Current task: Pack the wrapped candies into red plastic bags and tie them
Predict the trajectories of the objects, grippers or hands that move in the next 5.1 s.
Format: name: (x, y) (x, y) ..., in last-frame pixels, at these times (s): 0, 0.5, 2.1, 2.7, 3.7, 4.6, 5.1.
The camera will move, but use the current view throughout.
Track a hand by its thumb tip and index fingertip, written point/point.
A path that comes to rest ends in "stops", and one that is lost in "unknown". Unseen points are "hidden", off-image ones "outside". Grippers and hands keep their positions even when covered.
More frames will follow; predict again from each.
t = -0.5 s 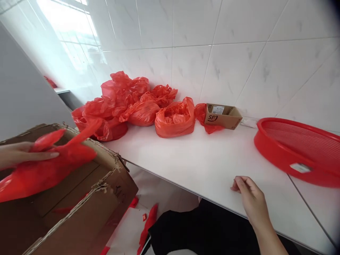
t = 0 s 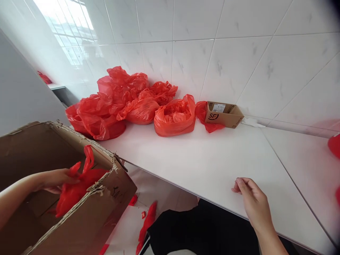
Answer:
large red bag stuffed with plastic bags: (175, 118) (175, 118) (179, 121) (186, 111) (205, 127) (211, 133) (214, 136)
red plastic bag: hidden hidden hidden hidden hidden (244, 154) (236, 173)
right hand: (238, 180)/(236, 185) (236, 180)/(234, 185) (237, 179)/(232, 186) (239, 179)/(232, 186) (214, 140)/(217, 134) (269, 163)/(267, 151) (221, 149)/(216, 143)

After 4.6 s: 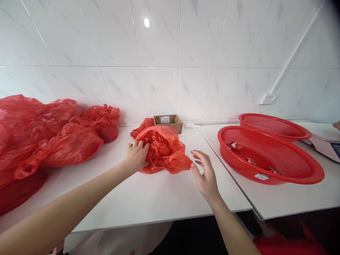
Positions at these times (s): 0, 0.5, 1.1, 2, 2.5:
large red bag stuffed with plastic bags: (158, 149) (158, 152) (160, 147) (126, 141) (126, 141)
red plastic bag: (178, 162) (183, 179) (172, 168) (187, 171) (197, 174)
left hand: (149, 162)/(150, 147) (155, 163)/(165, 152) (139, 151)/(147, 140) (180, 170)/(184, 161) (169, 168)/(169, 169)
right hand: (193, 163)/(191, 153) (166, 162)/(162, 158) (189, 157)/(187, 160) (206, 188)/(202, 188) (235, 189)/(239, 191)

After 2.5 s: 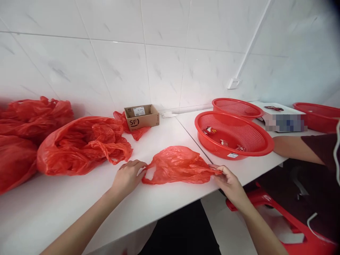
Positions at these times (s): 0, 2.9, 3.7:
red plastic bag: (178, 166) (176, 175) (170, 182)
handful of red wrapped candies: (211, 131) (187, 157) (177, 159)
left hand: (147, 168)/(147, 168) (169, 195)/(162, 189) (146, 181)/(143, 164)
right hand: (213, 174)/(217, 174) (198, 160)/(184, 153) (189, 157)/(174, 159)

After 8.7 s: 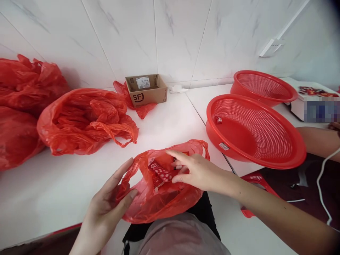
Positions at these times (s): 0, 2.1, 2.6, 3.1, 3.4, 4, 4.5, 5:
red plastic bag: (162, 184) hidden (159, 191) (154, 171) (162, 172) (178, 180) (164, 171) (172, 161)
round red plastic basket: (253, 132) (263, 123) (309, 76) stops
handful of red wrapped candies: (161, 174) hidden (166, 180) (164, 172) hidden hidden hidden hidden
right hand: (173, 177)/(166, 151) (223, 159)/(215, 157) (203, 158)/(203, 142) (249, 116)/(232, 107) (269, 76)/(255, 49) unknown

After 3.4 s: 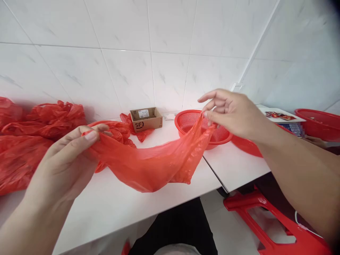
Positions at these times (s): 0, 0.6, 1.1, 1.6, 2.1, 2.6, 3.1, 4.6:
red plastic bag: (154, 164) (161, 167) (158, 171) (163, 165) (164, 174) (167, 174) (165, 175) (171, 177)
left hand: (96, 130)/(96, 135) (174, 140)/(165, 139) (165, 128)/(164, 145) (165, 151)/(163, 150) (147, 151)/(149, 156) (145, 160)/(143, 174) (158, 155)/(157, 161) (156, 152)/(157, 160)
right hand: (205, 115)/(197, 105) (145, 126)/(134, 120) (171, 137)/(166, 128) (172, 136)/(164, 132) (182, 150)/(184, 162) (194, 149)/(190, 154) (173, 154)/(169, 157) (183, 153)/(182, 158)

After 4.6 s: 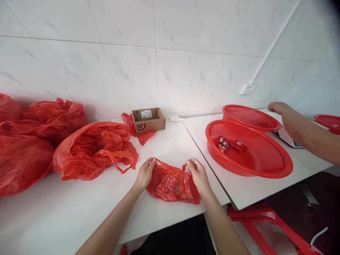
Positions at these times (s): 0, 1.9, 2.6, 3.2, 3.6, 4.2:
red plastic bag: (172, 183) outside hidden hidden hidden hidden
red plastic bag: hidden hidden (124, 161) (120, 162) (161, 189) (183, 200)
right hand: (187, 161)/(186, 167) (180, 183)/(182, 181) (176, 182)/(177, 184) (136, 173)/(133, 176) (203, 155)/(199, 159) (196, 159)/(187, 150)

